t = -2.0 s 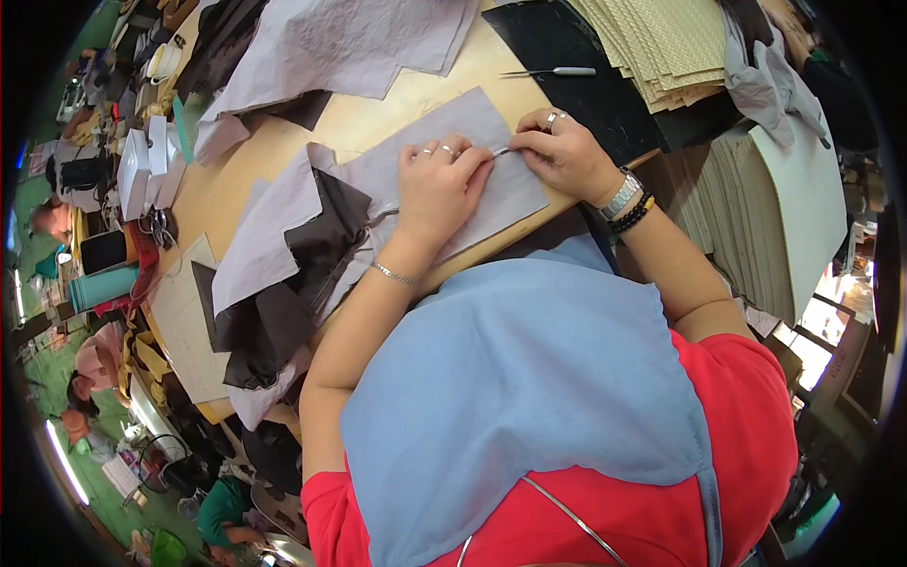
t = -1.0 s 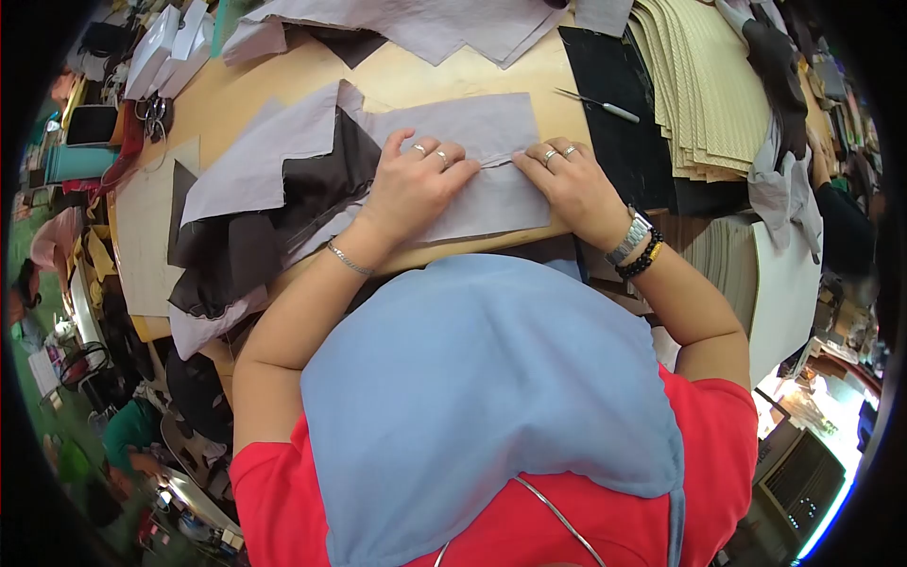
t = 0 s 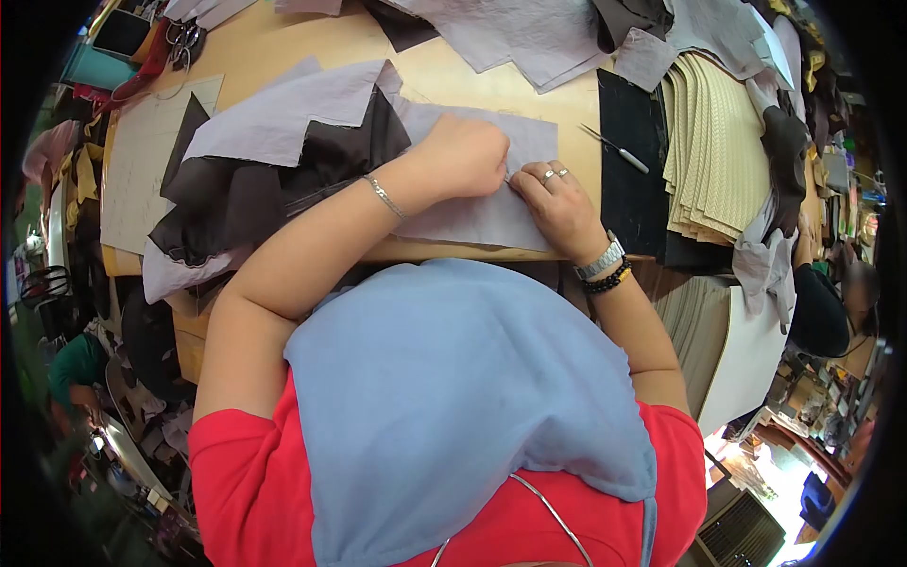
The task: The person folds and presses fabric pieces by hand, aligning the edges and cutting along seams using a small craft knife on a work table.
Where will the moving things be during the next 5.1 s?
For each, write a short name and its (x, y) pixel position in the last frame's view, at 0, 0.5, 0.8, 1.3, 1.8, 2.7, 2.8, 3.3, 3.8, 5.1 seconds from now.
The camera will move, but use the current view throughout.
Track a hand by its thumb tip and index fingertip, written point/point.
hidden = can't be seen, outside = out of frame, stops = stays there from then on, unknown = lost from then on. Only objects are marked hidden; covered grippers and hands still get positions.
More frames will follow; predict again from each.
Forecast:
lavender and dark brown sewn fabric piece: (347, 167) (348, 168) (345, 169) (341, 167) (337, 170) (325, 171) (326, 171) (324, 171) (322, 165) (320, 173)
left hand: (497, 165)/(484, 163) (479, 174)/(472, 165) (469, 184)/(468, 165) (448, 199)/(462, 176) (444, 203)/(441, 155) (434, 213)/(416, 159) (433, 213)/(417, 158) (431, 209)/(415, 152) (405, 164)/(407, 148) (404, 190)/(405, 133)
right hand: (525, 194)/(517, 181) (526, 197)/(508, 178) (511, 193)/(499, 175) (489, 173)/(494, 168) (472, 174)/(479, 167) (457, 165)/(458, 158) (455, 167)/(456, 159) (453, 170)/(448, 164) (439, 179)/(437, 172) (420, 185)/(402, 170)

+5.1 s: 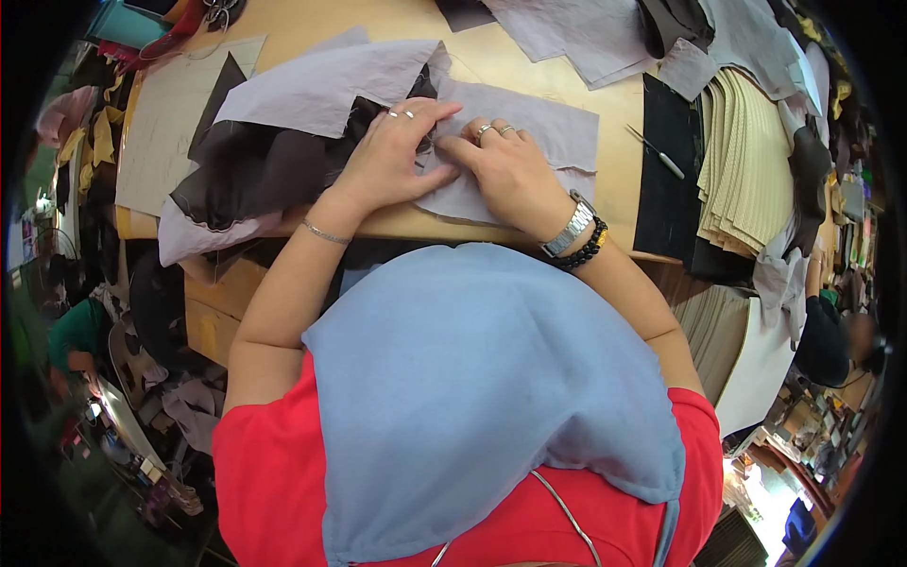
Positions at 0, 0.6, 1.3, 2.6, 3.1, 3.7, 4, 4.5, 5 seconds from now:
lavender and dark brown sewn fabric piece: (366, 142) (384, 140) (391, 144) (406, 147) (417, 147) (422, 144) (423, 146) (418, 145) (407, 145)
left hand: (452, 168)/(458, 110) (447, 176)/(458, 113) (502, 191)/(517, 162) (534, 197)/(559, 167) (573, 175)/(573, 166) (568, 174)/(568, 167) (558, 175)/(561, 169) (545, 176)/(554, 169) (508, 189)/(520, 171)
right hand: (469, 165)/(451, 148) (489, 186)/(469, 164) (545, 183)/(548, 164) (580, 167)/(582, 161) (600, 177)/(600, 167) (595, 182)/(592, 171) (602, 191)/(593, 174) (609, 198)/(604, 177) (581, 199)/(565, 172)

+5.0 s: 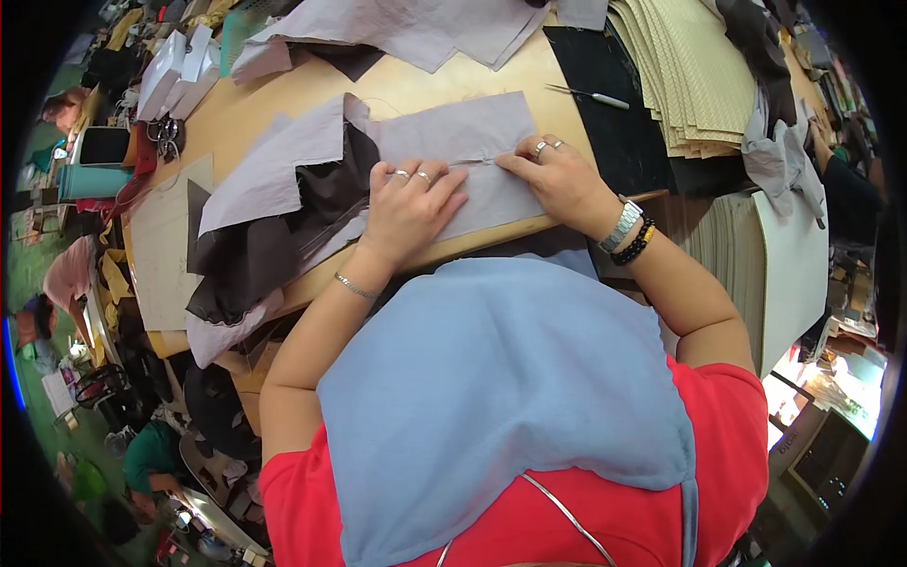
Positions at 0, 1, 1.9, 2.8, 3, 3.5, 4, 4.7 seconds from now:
left hand: (458, 197)/(460, 177) (464, 191)/(469, 163) (467, 195)/(470, 170) (475, 201)/(470, 158) (470, 213)/(461, 168) (468, 218)/(456, 173) (442, 227)/(415, 176) (435, 245)/(413, 187)
right hand: (531, 175)/(504, 158) (519, 165)/(510, 153) (520, 121)/(527, 115) (504, 181)/(492, 155) (507, 183)/(489, 155) (504, 183)/(472, 158) (508, 179)/(476, 153) (499, 201)/(493, 159)

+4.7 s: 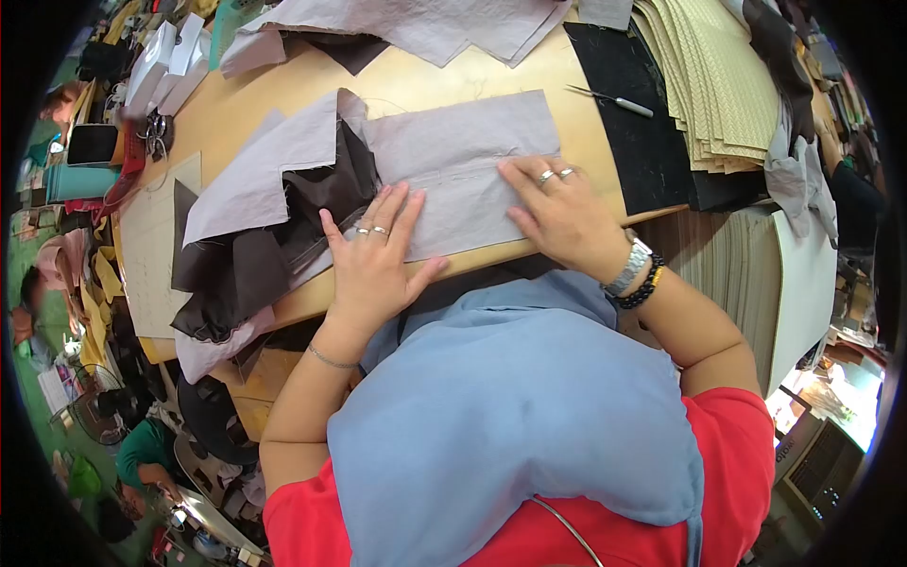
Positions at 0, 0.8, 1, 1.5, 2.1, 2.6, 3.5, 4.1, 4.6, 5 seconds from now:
lavender and dark brown sewn fabric piece: (357, 201) (309, 178) (305, 182) (317, 168) stops
left hand: (440, 259)/(417, 195) (380, 108)/(389, 92) (379, 87)/(385, 69) (389, 116)/(389, 100) (391, 110)/(391, 95) (398, 108)/(395, 93) (396, 108)/(393, 87) (403, 105)/(399, 90) (392, 99)/(395, 85) (400, 101)/(398, 88)
right hand: (512, 213)/(507, 166) (565, 25)/(477, 35) (424, 86)/(417, 61) (434, 90)/(431, 62) (434, 96)/(427, 73) (428, 98)/(424, 76) (420, 103)/(416, 80) (421, 101)/(416, 89) stops

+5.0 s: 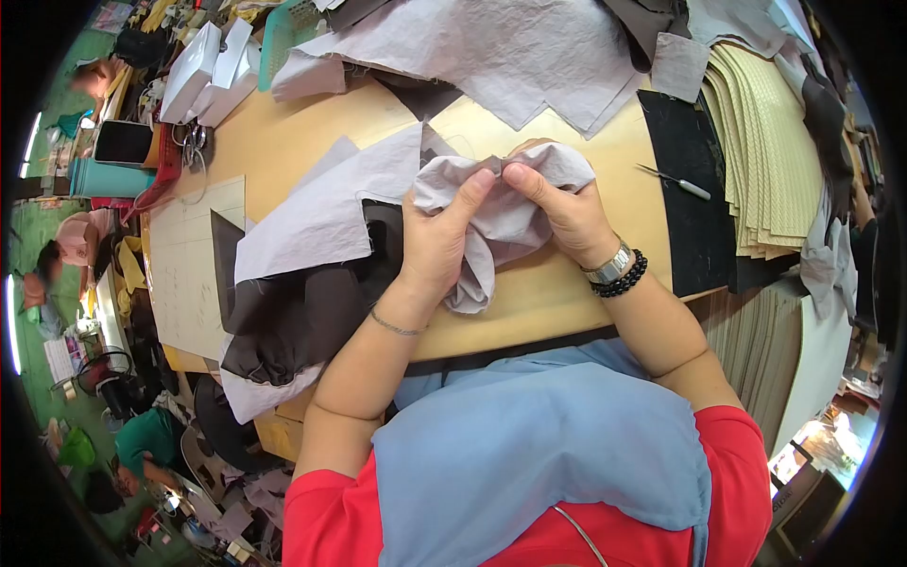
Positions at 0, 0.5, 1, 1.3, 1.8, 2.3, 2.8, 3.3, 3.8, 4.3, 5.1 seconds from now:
lavender and dark brown sewn fabric piece: (390, 238) (388, 238) (384, 242) (381, 244) (391, 243) (397, 241) (382, 230) (372, 245) (373, 258) (370, 277) (349, 218)
left hand: (485, 178)/(481, 158) (492, 189)/(482, 170) (505, 247)/(497, 249) (509, 240)/(503, 229) (493, 193)/(492, 177) (490, 180)/(496, 170) (455, 151)/(459, 133) (422, 18)/(444, 2) (453, 204)/(460, 184) (442, 204)/(466, 186) unknown
right hand: (510, 175)/(503, 162) (512, 181)/(505, 172) (531, 258)/(528, 228) (525, 230)/(529, 218) (511, 189)/(509, 178) (527, 140)/(519, 166) (553, 140)/(560, 127) (470, 230)/(455, 202) (536, 163)/(520, 145) (535, 211)/(520, 178) (613, 177)/(591, 102)

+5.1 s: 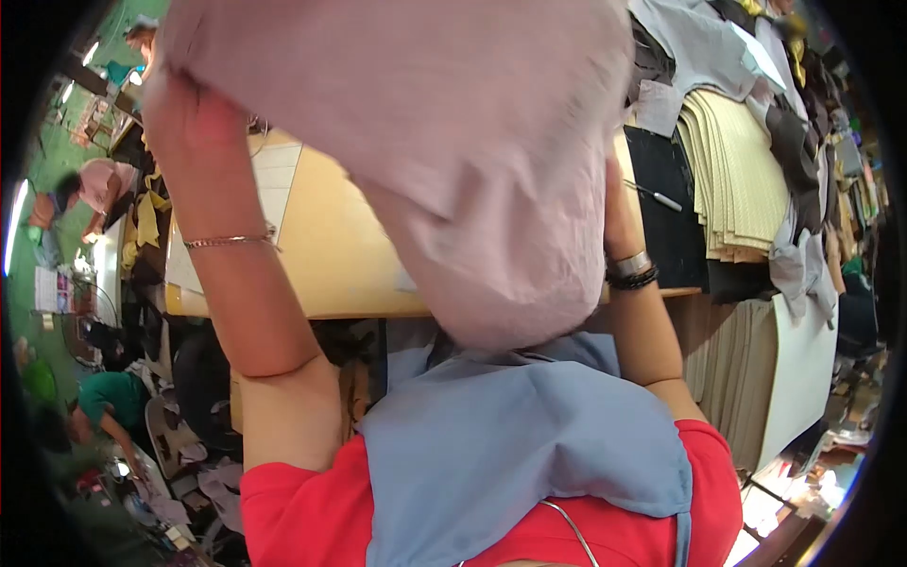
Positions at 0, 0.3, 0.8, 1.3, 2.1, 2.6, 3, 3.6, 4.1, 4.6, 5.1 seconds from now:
lavender and dark brown sewn fabric piece: (425, 128) (391, 193) (389, 187) (405, 172) (354, 201) (354, 248) (394, 245) (419, 224) (418, 204) (316, 169) (340, 184)
left hand: (174, 25)/outside (223, 225)/(233, 211) (418, 269)/(418, 259) (297, 206)/(325, 177) (128, 282)/(131, 242) (291, 89)/(281, 84) (457, 170)/(450, 139) (441, 217)/(431, 171) (312, 239)/(328, 216) (372, 122)/(380, 75) (368, 151)/(372, 141)
right hand: (589, 153)/(580, 116) (599, 150)/(609, 120) (496, 286)/(496, 219) (496, 210)/(501, 182) (543, 197)/(541, 192) (549, 204)/(545, 227) (542, 221)/(543, 203) (513, 152)/(518, 137) (554, 101)/(547, 89) (383, 98)/(401, 86) (506, 87)/(505, 72)

